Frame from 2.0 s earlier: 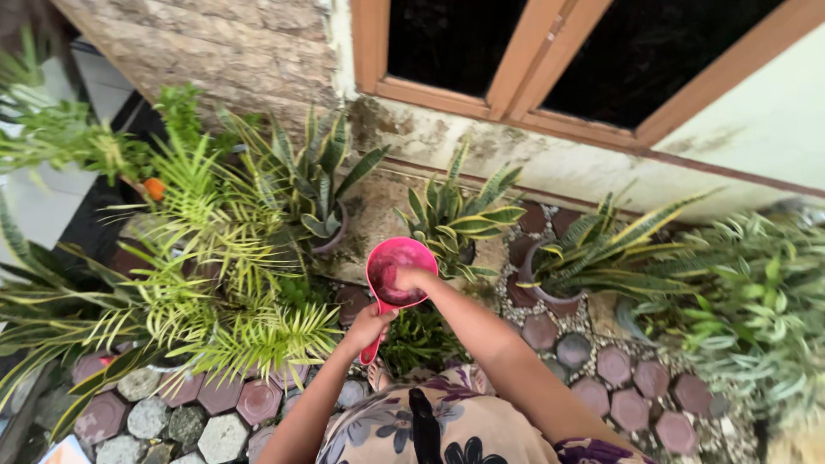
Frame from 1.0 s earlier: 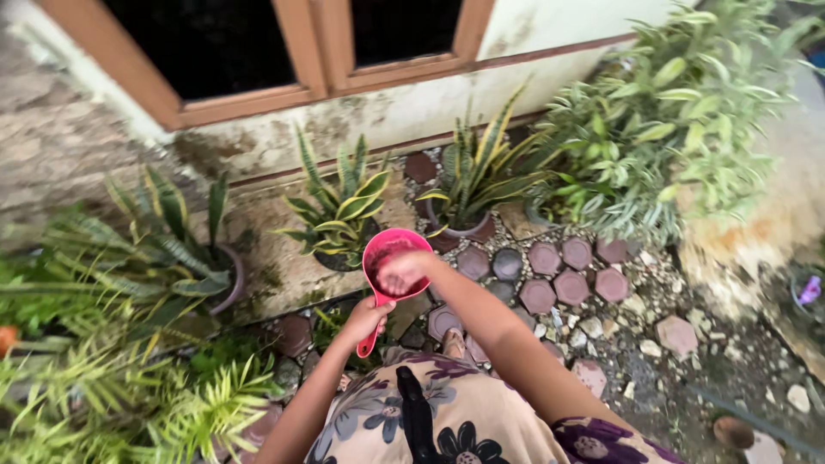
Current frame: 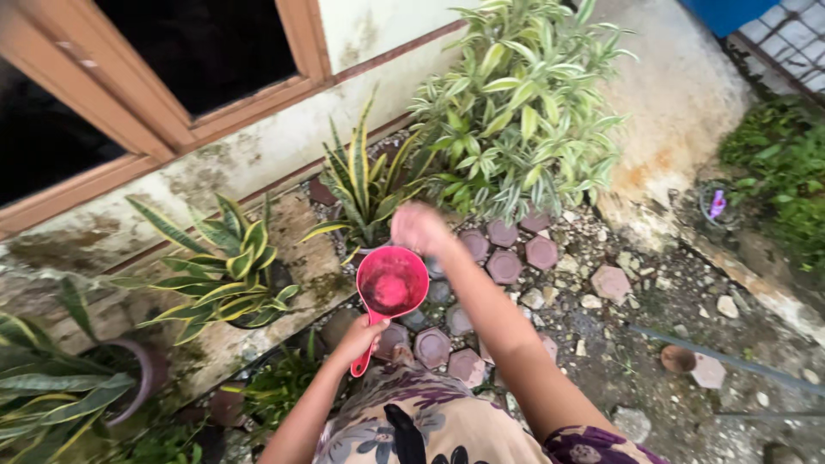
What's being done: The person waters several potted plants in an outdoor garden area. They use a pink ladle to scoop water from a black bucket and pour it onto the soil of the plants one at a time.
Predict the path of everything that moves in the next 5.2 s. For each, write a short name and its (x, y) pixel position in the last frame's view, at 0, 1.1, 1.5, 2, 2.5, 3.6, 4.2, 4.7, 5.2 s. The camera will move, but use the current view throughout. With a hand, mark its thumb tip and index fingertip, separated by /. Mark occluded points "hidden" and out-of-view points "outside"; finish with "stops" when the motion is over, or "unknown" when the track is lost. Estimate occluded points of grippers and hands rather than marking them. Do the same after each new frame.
pink plastic ladle: (391, 287) (457, 264) (459, 238) (479, 223) (502, 224) (710, 243) (785, 233) outside outside
left hand: (386, 321)/(386, 325) (445, 294)/(441, 299) (446, 265)/(441, 269) (459, 245)/(454, 248) (486, 241)/(482, 245) (684, 254)/(676, 256) (758, 241)/(751, 240) (819, 217)/(811, 218) outside/(822, 226)
right hand: (405, 214)/(404, 220) (516, 132)/(506, 138) (444, 253)/(445, 258) (507, 148)/(499, 149) (517, 151)/(507, 156) (757, 212)/(746, 213) (738, 236)/(727, 239) outside outside

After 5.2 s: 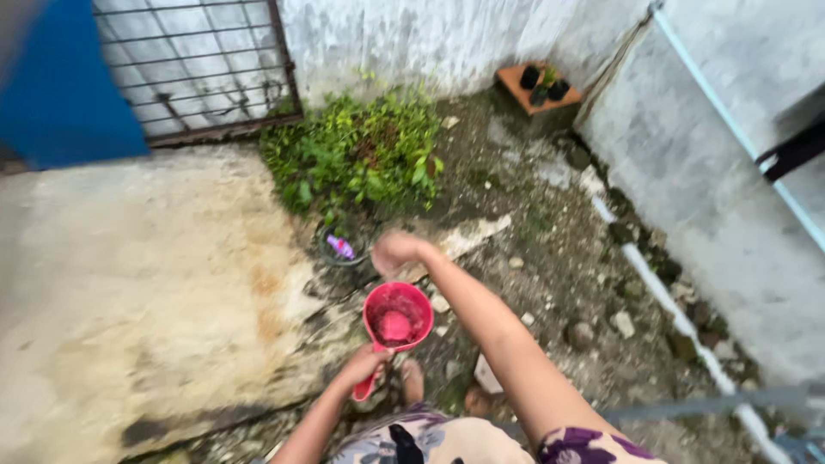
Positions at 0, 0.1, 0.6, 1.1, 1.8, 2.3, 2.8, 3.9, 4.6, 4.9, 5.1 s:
pink plastic ladle: (394, 322) (403, 301) (441, 195) (443, 150) (488, 92) (516, 85) (549, 76) (558, 42) (559, 26) (572, 23) (571, 29)
left hand: (391, 350)/(387, 358) (401, 326)/(399, 333) (435, 219)/(430, 223) (436, 168)/(433, 173) (476, 105)/(474, 108) (505, 99)/(502, 102) (540, 87)/(537, 90) (550, 52)/(548, 57) (556, 37)/(553, 40) (568, 34)/(564, 39) (569, 39)/(566, 43)
right hand: (387, 258)/(382, 255) (404, 193)/(401, 185) (426, 223)/(429, 226) (436, 127)/(437, 128) (538, 28)/(544, 22) (498, 114)/(500, 120) (568, 31)/(564, 33) (540, 67)/(542, 72) (568, 25)/(563, 27) (550, 52)/(550, 56) (566, 23)/(567, 25)

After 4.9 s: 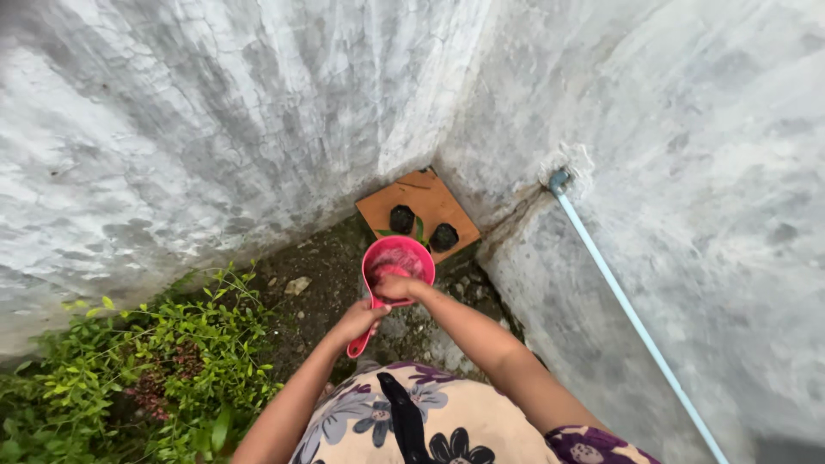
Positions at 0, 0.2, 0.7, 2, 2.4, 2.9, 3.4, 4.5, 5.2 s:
pink plastic ladle: (394, 276) (397, 280) (414, 286) (280, 399) outside outside outside outside outside
left hand: (386, 308)/(382, 315) (392, 309)/(389, 316) (417, 316)/(416, 322) (303, 422)/(307, 429) outside outside outside outside (237, 460)/(247, 463)
right hand: (376, 289)/(378, 294) (390, 261)/(391, 266) (399, 282)/(402, 280) (210, 392)/(207, 391) outside outside outside (45, 437)/(43, 439) outside/(219, 460)

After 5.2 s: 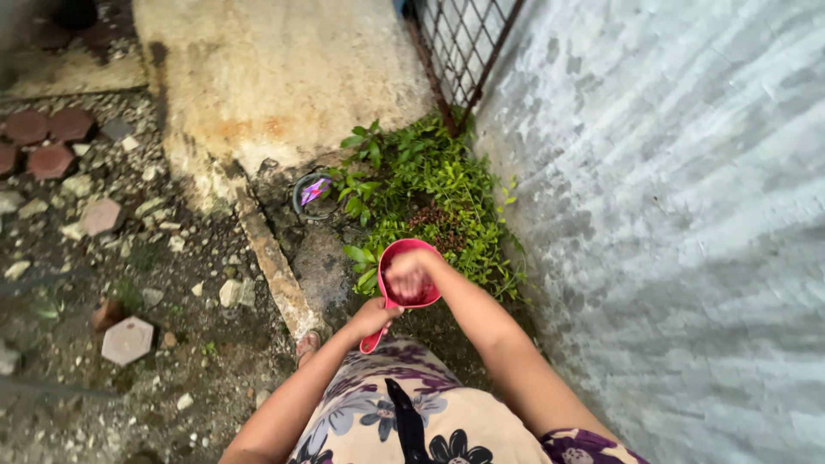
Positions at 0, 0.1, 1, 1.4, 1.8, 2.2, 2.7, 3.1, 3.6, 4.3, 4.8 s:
pink plastic ladle: (407, 280) (403, 286) (393, 291) (413, 301) (431, 303) (428, 303) (408, 312) (402, 320) (398, 310) (423, 297) (438, 299)
left hand: (401, 310)/(395, 315) (397, 314)/(391, 320) (384, 322)/(378, 327) (404, 329)/(397, 335) (424, 334)/(418, 340) (420, 332)/(414, 338) (400, 341)/(394, 347) (395, 348)/(389, 353) (393, 339)/(386, 346) (416, 326)/(408, 332) (427, 327)/(418, 332)
right hand: (392, 281)/(397, 288) (382, 242)/(384, 250) (414, 262)/(427, 267) (421, 278)/(421, 282) (423, 298)/(427, 309) (446, 261)/(444, 264) (390, 300)/(395, 310) (404, 298)/(404, 302) (389, 237)/(383, 241) (416, 284)/(418, 295) (441, 284)/(440, 290)

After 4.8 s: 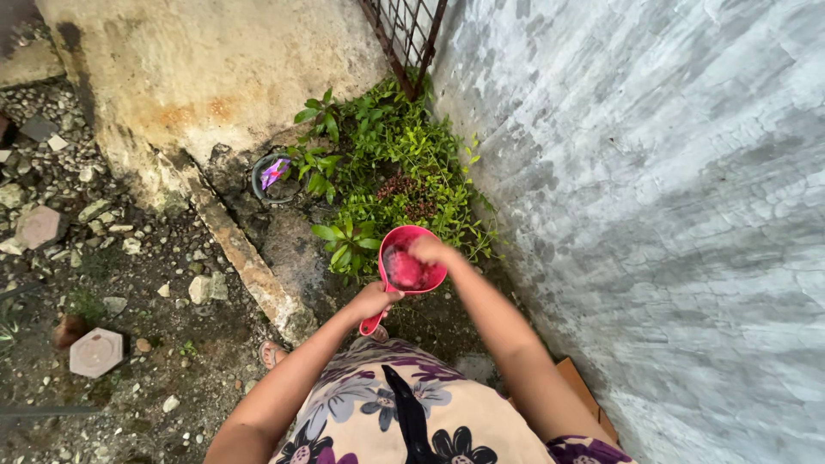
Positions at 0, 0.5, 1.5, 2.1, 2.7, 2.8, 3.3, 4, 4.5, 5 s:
pink plastic ladle: (409, 266) (400, 264) (377, 181) (359, 185) (434, 100) (428, 78) (391, 77) (68, 138) outside outside
left hand: (401, 294)/(393, 300) (394, 293)/(388, 300) (370, 213)/(359, 214) (350, 213)/(341, 214) (418, 135)/(414, 131) (416, 118)/(410, 113) (371, 114)/(367, 106) (99, 164)/(106, 173) outside outside
right hand: (412, 250)/(413, 256) (446, 216)/(440, 219) (423, 195)/(406, 195) (406, 203)/(388, 203) (466, 148)/(452, 142) (466, 144)/(452, 138) (440, 152)/(426, 150) (223, 149)/(217, 154) (85, 134)/(82, 140) (35, 61)/(39, 77)

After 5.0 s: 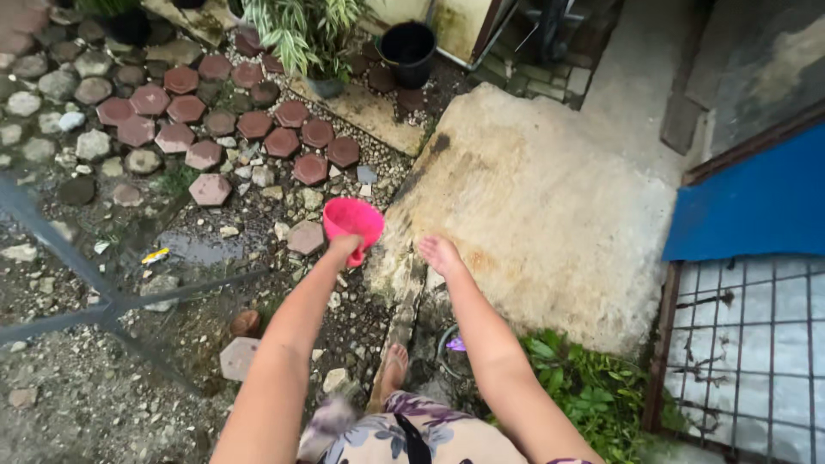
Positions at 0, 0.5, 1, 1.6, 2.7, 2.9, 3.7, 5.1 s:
pink plastic ladle: (352, 224) (417, 120) (440, 77) (418, 32) outside outside outside outside
left hand: (364, 243)/(362, 249) (424, 163)/(419, 166) (409, 78)/(410, 86) (399, 26)/(401, 35) (406, 4)/(403, 25) outside outside outside
right hand: (432, 234)/(420, 236) (413, 138)/(403, 150) (433, 87)/(430, 95) (424, 40)/(423, 43) (423, 9)/(422, 11) outside outside outside

